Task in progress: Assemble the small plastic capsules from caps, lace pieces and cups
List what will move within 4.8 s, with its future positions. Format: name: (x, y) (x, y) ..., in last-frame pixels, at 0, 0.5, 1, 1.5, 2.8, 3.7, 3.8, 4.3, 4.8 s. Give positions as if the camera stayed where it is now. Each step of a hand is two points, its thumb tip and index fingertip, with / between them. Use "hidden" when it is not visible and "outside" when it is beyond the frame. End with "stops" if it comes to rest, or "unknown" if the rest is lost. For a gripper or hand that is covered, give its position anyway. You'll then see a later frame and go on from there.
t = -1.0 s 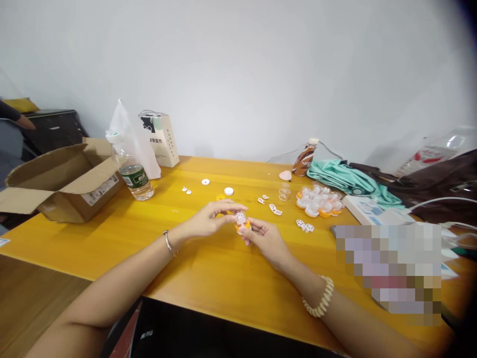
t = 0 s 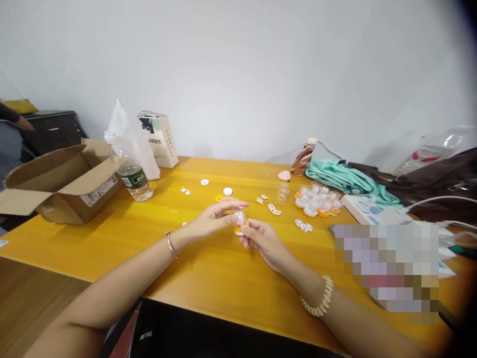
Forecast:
clear capsule with orange base: (241, 224) (241, 225) (240, 226) (241, 226) (251, 219) (298, 207) stops
small white disc with peg: (183, 189) (183, 189) (183, 189) (183, 189) (183, 189) (182, 189) (182, 189) (202, 208) (231, 236)
left hand: (239, 217)/(247, 207) (239, 219)/(245, 199) (237, 215)/(241, 198) (238, 217)/(242, 200) (244, 222)/(253, 207) (181, 190)/(185, 184) (183, 189)/(187, 186) (226, 218)/(229, 221) (220, 203)/(221, 202)
right hand: (241, 228)/(238, 232) (241, 228)/(238, 232) (242, 229)/(237, 232) (242, 229)/(238, 232) (250, 223)/(247, 215) (292, 208)/(303, 202) (293, 207)/(304, 199) (295, 197)/(298, 192) (289, 197)/(290, 193)

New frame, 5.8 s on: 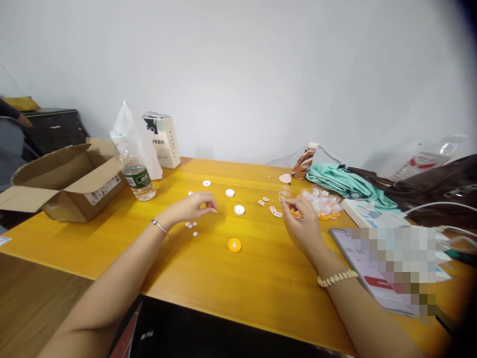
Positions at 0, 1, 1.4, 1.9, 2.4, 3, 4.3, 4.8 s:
orange cap: (235, 245) (240, 234) stops
left hand: (212, 212)/(213, 213) (174, 211)/(175, 210) (176, 212)/(178, 212) (195, 206)/(199, 208) (241, 236)/(243, 238) (240, 239)/(241, 241) (241, 237)/(245, 236) (239, 237)/(244, 232)
right hand: (284, 205)/(280, 205) (238, 241)/(237, 232) (238, 241)/(237, 232) (237, 242)/(237, 233) (236, 244)/(242, 239) stops

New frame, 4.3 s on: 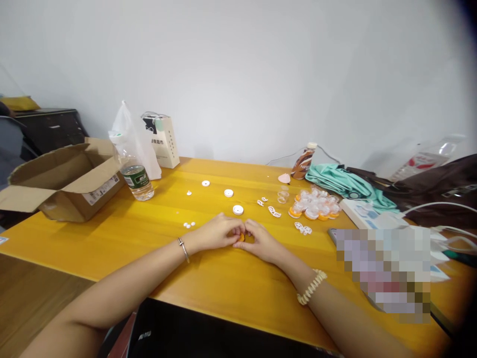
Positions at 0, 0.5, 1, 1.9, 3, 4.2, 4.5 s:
tiny white gear: (193, 234) (193, 234) (193, 234) (193, 234) (195, 234) (239, 223) (240, 225)
left hand: (240, 237)/(244, 236) (238, 237)/(243, 232) (213, 220)/(213, 218) (195, 221)/(198, 223) (200, 233)/(200, 227) (235, 225)/(237, 226) (241, 226)/(239, 222)
right hand: (234, 244)/(240, 237) (235, 244)/(239, 236) (237, 245)/(237, 235) (237, 244)/(237, 235) (238, 243)/(237, 234) (239, 233)/(239, 225) (243, 228)/(239, 227)

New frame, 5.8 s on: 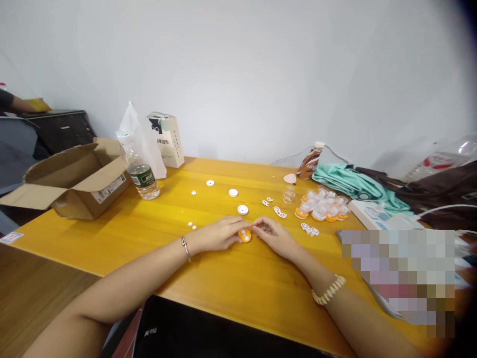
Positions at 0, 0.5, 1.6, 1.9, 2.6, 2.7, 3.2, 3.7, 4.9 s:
orange cap: (245, 236) (247, 231) (254, 221) (253, 222) (251, 226) (251, 226) (252, 227) (249, 229) hidden
large white cap: (243, 210) (243, 210) (244, 218) (247, 219) (246, 225) (246, 225) (247, 228) (246, 227) (247, 220)
left hand: (242, 239)/(255, 229) (248, 233)/(251, 227) (246, 218)/(247, 208) (249, 223)/(249, 214) (250, 224)/(246, 224) (250, 225)/(246, 224) (250, 223)/(245, 227) (249, 229)/(244, 230) (253, 229)/(252, 219)
right hand: (252, 228)/(252, 229) (250, 229)/(251, 220) (251, 226)/(251, 215) (249, 229)/(248, 216) (247, 233)/(244, 220) (247, 233)/(245, 221) (246, 231)/(245, 222) (247, 231)/(243, 224) (251, 223)/(248, 216)

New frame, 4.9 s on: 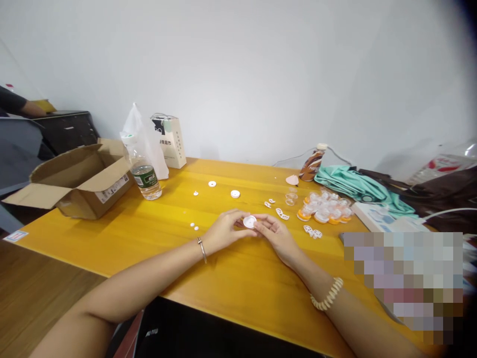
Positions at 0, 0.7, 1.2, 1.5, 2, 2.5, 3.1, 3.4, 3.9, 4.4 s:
large white cap: (250, 222) (253, 233) (248, 238) stops
small oval lace piece: (268, 204) (268, 206) (260, 224) (260, 224) (261, 224) (248, 221) (244, 219) (242, 218) (239, 217) (255, 225)
round lace piece: (308, 229) (308, 229) (308, 229) (310, 232) (291, 228) (270, 223) (277, 223) (271, 221) (266, 219) (259, 226)
round lace piece with tab: (316, 234) (316, 234) (316, 234) (315, 237) (298, 233) (275, 227) (279, 242) stops
left hand: (255, 231)/(255, 220) (255, 241)/(257, 233) (253, 248)/(251, 237) (254, 227)/(254, 222) (255, 229)/(263, 228) (246, 224)/(249, 225) (242, 222)/(246, 222) (242, 219)/(246, 219) (241, 219)/(246, 218) (254, 229)/(261, 225)
right hand: (254, 225)/(251, 218) (268, 217)/(263, 210) (270, 219)/(266, 219) (304, 223)/(314, 226) (278, 224)/(278, 227) (273, 220)/(271, 222) (278, 217)/(270, 214) (271, 216)/(271, 211) (267, 217)/(267, 216) (259, 224)/(257, 222)

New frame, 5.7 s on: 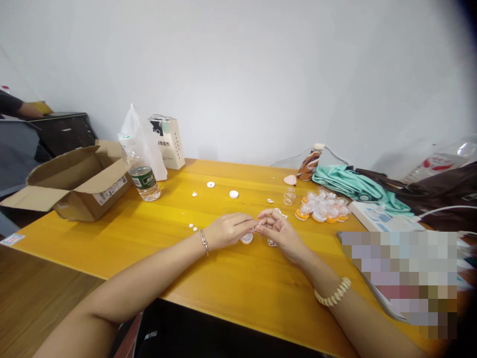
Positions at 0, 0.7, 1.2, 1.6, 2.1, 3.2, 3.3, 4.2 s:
small oval lace piece: (270, 201) (270, 201) (273, 201) (266, 206) (254, 215) (256, 218) (254, 217) hidden
round lace piece: (258, 228) (293, 201) (294, 200) (289, 202) (258, 216) (259, 219) (257, 220) (248, 233)
left hand: (251, 230)/(260, 225) (271, 252)/(279, 245) (265, 206)/(275, 202) (259, 208)/(259, 211) (257, 220)/(261, 213) (261, 219)/(259, 216) (258, 219)/(256, 217) (250, 233)/(253, 234)
right hand: (258, 225)/(260, 218) (297, 201)/(300, 202) (296, 201)/(299, 202) (290, 202)/(292, 203) (261, 220)/(261, 216) (261, 220)/(261, 218) (260, 221)/(260, 216) (245, 243)/(249, 236)

